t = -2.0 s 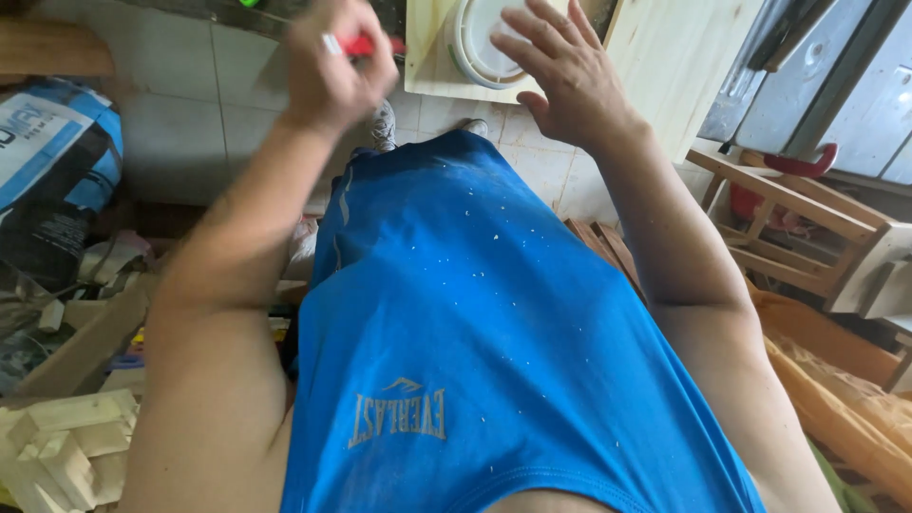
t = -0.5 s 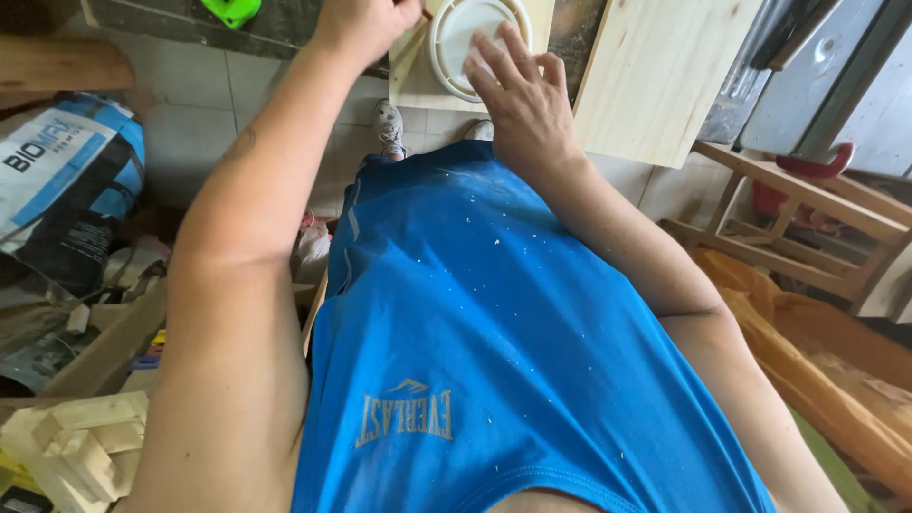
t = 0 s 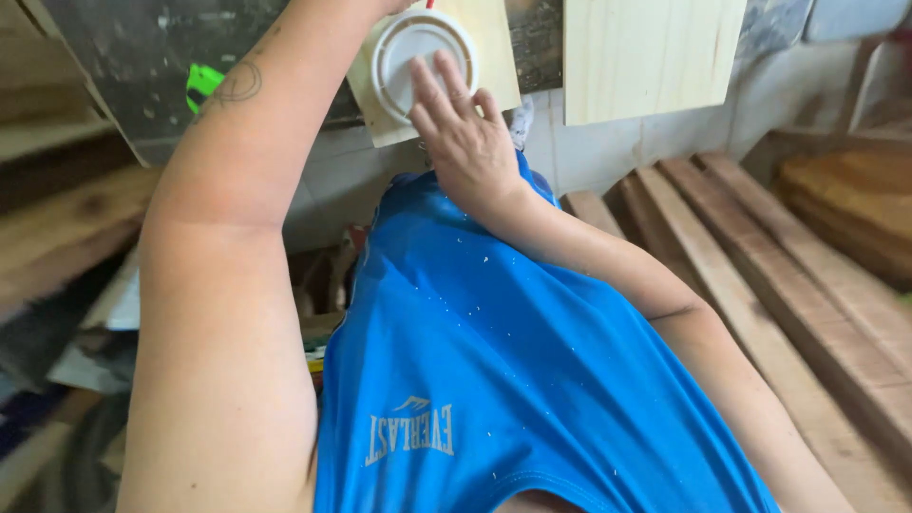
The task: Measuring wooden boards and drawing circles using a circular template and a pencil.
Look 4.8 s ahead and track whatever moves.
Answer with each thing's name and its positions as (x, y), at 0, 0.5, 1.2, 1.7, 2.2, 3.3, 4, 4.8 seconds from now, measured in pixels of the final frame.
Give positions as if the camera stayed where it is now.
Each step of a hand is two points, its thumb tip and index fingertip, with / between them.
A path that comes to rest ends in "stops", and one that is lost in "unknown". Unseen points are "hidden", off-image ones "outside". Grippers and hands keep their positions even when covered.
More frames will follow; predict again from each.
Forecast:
red pencil: hidden hidden (501, 79) (513, 66) hidden (467, 91) (343, 110) (278, 93)
round white plastic tub: (423, 67) (448, 89) (437, 88) (444, 78) (418, 49) (417, 61) (422, 55) (486, 4)
right hand: (451, 133)/(417, 101) (416, 132)/(404, 96) (405, 132)/(383, 73) (409, 134)/(389, 77) (429, 116)/(411, 91) (463, 70)/(427, 55) (483, 57)/(419, 63) (479, 61)/outside

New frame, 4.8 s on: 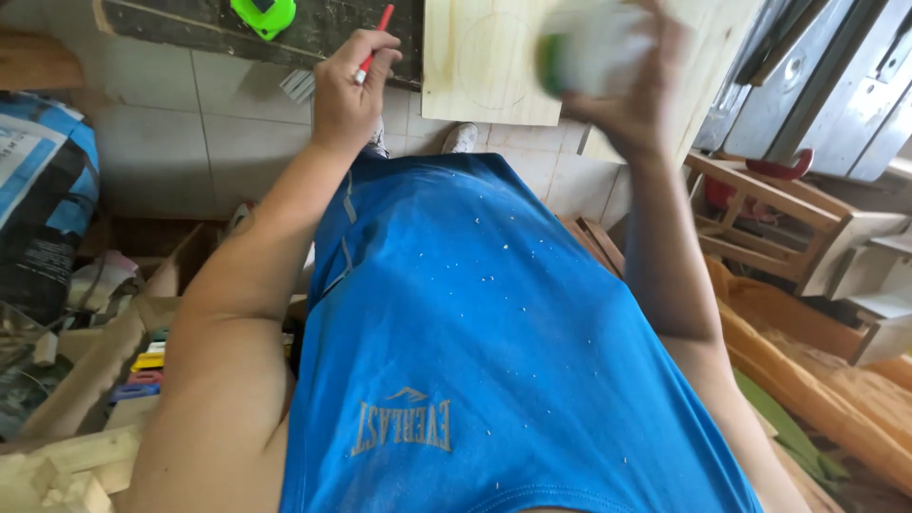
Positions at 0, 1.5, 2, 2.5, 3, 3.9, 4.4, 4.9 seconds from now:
red pencil: (375, 43) (610, 135) (619, 117) (637, 113) (635, 118) (578, 121) hidden hidden
round white plastic tub: (596, 51) (701, 125) (679, 123) (693, 126) stops
left hand: (393, 50)/(400, 46) (610, 152)/(622, 144) (615, 135)/(643, 112) (642, 129)/(663, 106) (642, 134)/(659, 111) (591, 104)/(595, 95) unknown
right hand: (565, 92)/(639, 7) (668, 159)/(738, 85) (656, 160)/(723, 85) (660, 166)/(732, 98) (656, 166)/(724, 98) (676, 168)/(726, 124) (718, 171)/(720, 173) (691, 199)/(695, 193)

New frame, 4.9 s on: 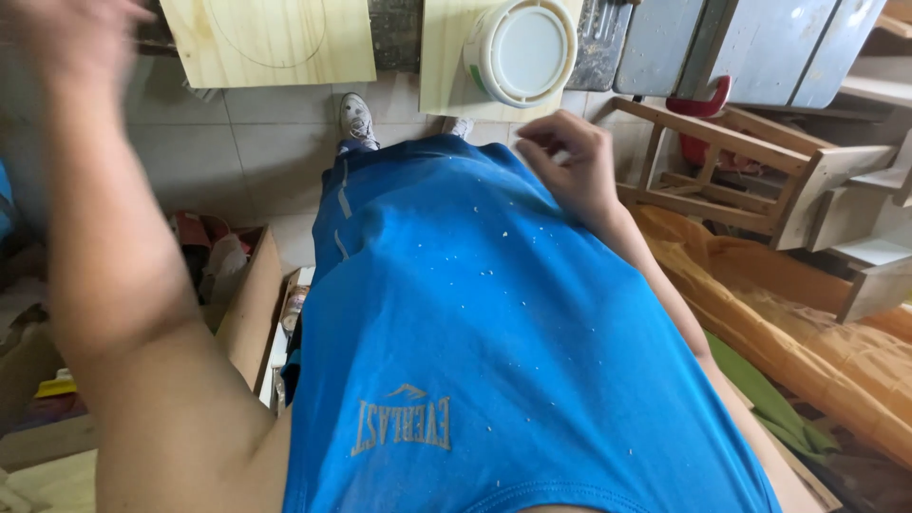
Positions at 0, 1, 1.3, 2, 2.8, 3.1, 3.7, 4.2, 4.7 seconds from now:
red pencil: hidden (571, 74) (509, 44) (521, 48) (523, 50) (528, 46) (548, 70) (302, 20) outside
green tape measure: hidden (527, 165) (646, 143) hidden hidden hidden (550, 126) (312, 82) hidden
right hand: (516, 142)/(518, 134) (560, 157)/(546, 115) (630, 112)/(624, 118) (589, 78)/(584, 86) (590, 77)/(586, 87) (603, 72)/(599, 82) (629, 95)/(588, 104) (532, 83)/(526, 55) (505, 101)/(511, 61)

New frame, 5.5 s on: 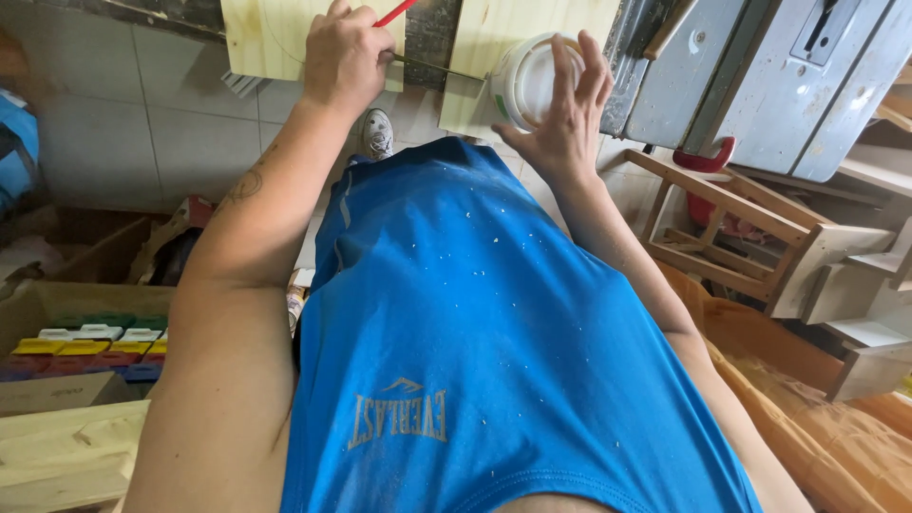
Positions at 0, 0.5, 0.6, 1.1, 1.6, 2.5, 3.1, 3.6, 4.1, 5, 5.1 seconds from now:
red pencil: (392, 14) (388, 16) (388, 16) (390, 15) (390, 15) (384, 17) (381, 18) (379, 19) (377, 21) (624, 80) (632, 93)
round white plastic tub: (542, 83) (537, 80) (537, 80) (538, 80) (537, 78) (535, 78) (536, 77) (535, 78) (535, 78) (566, 77) (566, 77)
green tape measure: hidden hidden hidden hidden hidden hidden hidden hidden hidden (593, 182) (609, 199)
left hand: (384, 42)/(386, 50) (392, 45)/(388, 45) (394, 44)/(389, 44) (394, 40)/(388, 43) (389, 41)/(388, 45) (374, 42)/(381, 58) (385, 41)/(388, 46) (382, 41)/(385, 49) (378, 40)/(386, 51) (620, 151)/(619, 146) (619, 157)/(619, 152)
right hand: (493, 119)/(556, 41) (499, 113)/(567, 40) (500, 113)/(566, 38) (503, 117)/(563, 39) (501, 117)/(561, 38) (508, 116)/(561, 39) (507, 115)/(561, 40) (508, 116)/(561, 42) (507, 114)/(563, 42) (619, 167)/(589, 153) (629, 169)/(602, 159)

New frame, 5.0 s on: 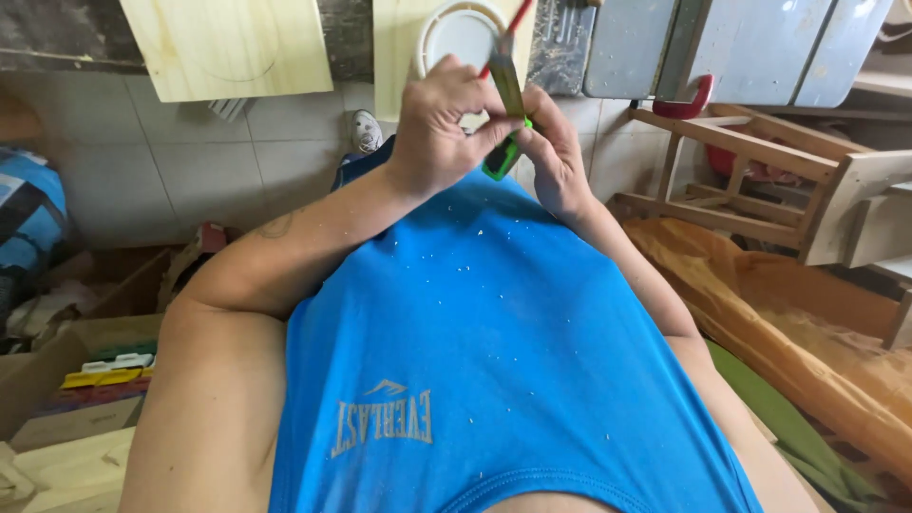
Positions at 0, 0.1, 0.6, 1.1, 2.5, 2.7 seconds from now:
red pencil: (507, 34) (532, 47) (463, 45) (463, 47) (365, 52) (337, 27)
round white plastic tub: (462, 43) (462, 43) (468, 52) (467, 51) hidden (407, 99)
green tape measure: (504, 151) (536, 166) (603, 121) (591, 105) (423, 100) (387, 123)
left hand: (525, 112)/(519, 108) (536, 119)/(532, 113) (454, 89)/(460, 86) (456, 88)/(460, 91) (442, 91)/(430, 49) (387, 63)/(389, 45)
right hand: (525, 131)/(501, 120) (550, 130)/(526, 124) (602, 91)/(600, 100) (588, 72)/(589, 85) (438, 61)/(410, 73) (404, 55)/(367, 42)

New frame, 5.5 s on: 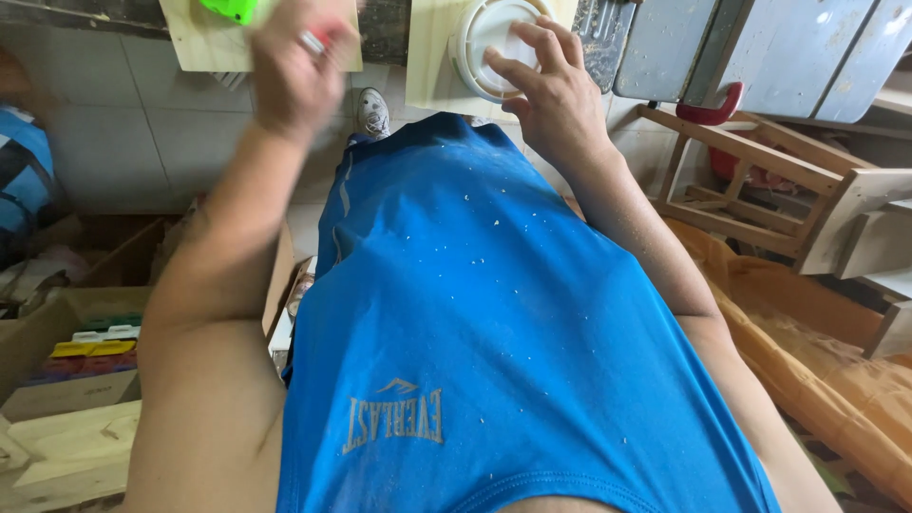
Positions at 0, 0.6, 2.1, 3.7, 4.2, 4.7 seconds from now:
red pencil: hidden (472, 107) (520, 28) (523, 113) outside outside
round white plastic tub: (500, 47) (500, 51) (498, 46) (502, 83) (509, 32) (506, 24)
right hand: (509, 96)/(491, 59) (505, 93)/(492, 59) (477, 73)/(477, 62) (470, 83)/(462, 43) (476, 62)/(473, 46) (490, 72)/(486, 36)

